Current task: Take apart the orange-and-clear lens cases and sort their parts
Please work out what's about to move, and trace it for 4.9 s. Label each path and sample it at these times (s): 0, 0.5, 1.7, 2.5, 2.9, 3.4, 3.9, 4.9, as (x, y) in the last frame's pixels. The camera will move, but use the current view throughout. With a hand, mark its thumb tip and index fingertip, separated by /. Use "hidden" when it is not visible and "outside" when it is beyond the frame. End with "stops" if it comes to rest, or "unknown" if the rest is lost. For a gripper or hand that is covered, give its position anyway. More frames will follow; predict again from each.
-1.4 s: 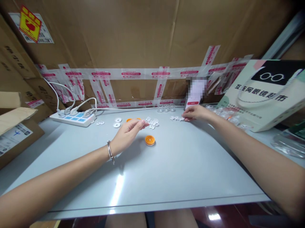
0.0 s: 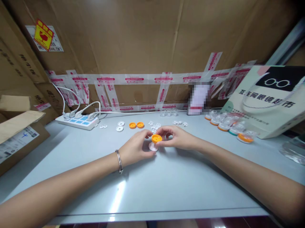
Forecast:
orange cap ring: (156, 138) (151, 131) (138, 128) stops
white round gear housing: (153, 146) (154, 146) (154, 147) (154, 146) (155, 146) (153, 147) (153, 147) (159, 147)
tiny white gear: hidden hidden hidden hidden hidden (121, 134) (128, 147) hidden
left hand: (155, 150)/(155, 137) (148, 133)/(149, 137) (151, 146)/(151, 146) (151, 147)/(149, 149) (153, 147)/(149, 147) (128, 133)/(129, 136) (128, 143)/(128, 146) (157, 149)/(156, 149)
right hand: (156, 145)/(155, 140) (156, 139)/(152, 129) (153, 155)/(152, 144) (150, 153)/(153, 147) (150, 154)/(153, 147) (151, 154)/(152, 146) (151, 154)/(152, 146) (154, 156)/(158, 148)

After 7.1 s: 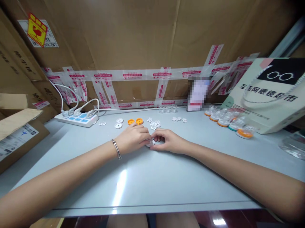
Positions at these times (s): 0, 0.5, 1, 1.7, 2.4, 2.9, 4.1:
left hand: (150, 141)/(148, 141) (151, 141)/(148, 143) (151, 140)/(146, 143) (152, 141)/(148, 143) (107, 122)/(105, 122) (97, 139)/(96, 140) (151, 143)/(148, 137)
right hand: (151, 149)/(151, 143) (151, 147)/(152, 144) (151, 148)/(152, 143) (150, 147)/(153, 143) (151, 148)/(151, 143) (151, 149)/(151, 142) (155, 154)/(154, 137)

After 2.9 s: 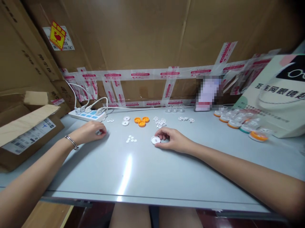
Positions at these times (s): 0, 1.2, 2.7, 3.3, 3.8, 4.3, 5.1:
white round gear housing: (156, 140) (154, 135) hidden (127, 117) stops
small white center gear: hidden (157, 141) (157, 141) (157, 140) (158, 140) (130, 118) (111, 121)
orange-and-white lens case base: hidden hidden hidden (249, 129) (236, 124) (188, 136) (160, 144)
clear lens case cup: hidden hidden hidden (253, 124) (239, 117) (191, 130) (163, 138)
left hand: (106, 134)/(105, 135) (156, 140)/(153, 134) (150, 133)/(150, 129) (156, 141)/(157, 141) (156, 141)/(156, 142) (131, 120)/(130, 121) (113, 118)/(110, 119)
right hand: (156, 145)/(157, 139) (161, 151)/(159, 134) (160, 147)/(160, 135) (208, 113)/(211, 114) (237, 121)/(244, 121) (195, 130)/(195, 128) (163, 142)/(166, 138)

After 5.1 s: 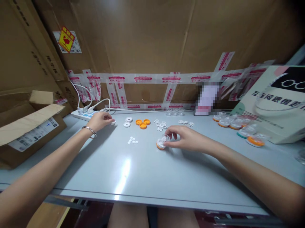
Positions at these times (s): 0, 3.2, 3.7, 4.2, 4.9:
clear lens case cup: (164, 139) (164, 142) (163, 137) (161, 137) (176, 120)
left hand: (116, 119)/(113, 120) (159, 151)/(160, 135) (162, 150)/(158, 144) (161, 149)/(158, 144) (162, 148)/(159, 141)

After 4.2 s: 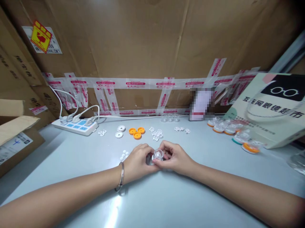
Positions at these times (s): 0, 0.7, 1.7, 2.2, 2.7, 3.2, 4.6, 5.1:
orange-and-white lens case base: (157, 159) (156, 158) (156, 158) (156, 159) (154, 153) (153, 155) (157, 159) (157, 159)
clear lens case cup: (159, 155) (174, 135) (183, 119) (186, 123) stops
white lens-holder stem: hidden (157, 154) (157, 154) (157, 154) (155, 150) (154, 147) (162, 146) (161, 151)
left hand: (159, 167)/(154, 161) (159, 165)/(156, 157) (159, 166)/(157, 159) (159, 165)/(159, 156) (158, 160)/(155, 152) (155, 159)/(152, 157) (164, 155)/(163, 146) (157, 155)/(162, 152)
right hand: (154, 164)/(161, 156) (170, 136)/(168, 132) (181, 119)/(183, 111) (157, 162)/(157, 154) (155, 154)/(152, 153) (156, 150)/(150, 148) (166, 154)/(165, 148) (163, 150)/(156, 148)

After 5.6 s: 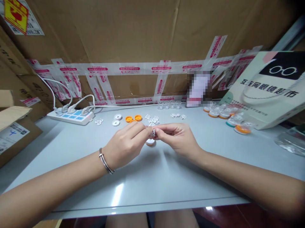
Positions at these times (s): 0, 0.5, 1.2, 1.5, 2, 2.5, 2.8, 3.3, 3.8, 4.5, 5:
white lens-holder stem: (153, 133) (154, 135) (144, 122) (147, 124) (150, 126) (149, 129) (147, 125) (139, 114) (142, 117) (174, 107) (181, 115)
white lens basket: (153, 133) (155, 136) (155, 120) hidden hidden hidden hidden hidden hidden hidden hidden
white lens basket: hidden hidden (145, 122) (148, 124) (151, 125) (149, 128) (150, 128) (160, 117) (155, 119) stops
left hand: (148, 136)/(152, 137) (151, 137)/(154, 137) (142, 125)/(144, 123) (142, 126)/(143, 126) (147, 130)/(150, 128) (148, 131)/(151, 129) (146, 130)/(147, 125) (139, 120)/(140, 119) (141, 122)/(141, 121) (147, 129)/(147, 127) (143, 126)/(144, 127)
right hand: (153, 131)/(148, 130) (150, 132)/(151, 132) (155, 117)/(156, 118) (153, 121)/(151, 126) (152, 129)/(147, 127) (151, 128)/(147, 129) (152, 127)/(150, 128) (160, 114)/(162, 115) (158, 112)/(160, 115) (172, 108)/(175, 108) (180, 114)/(182, 116)

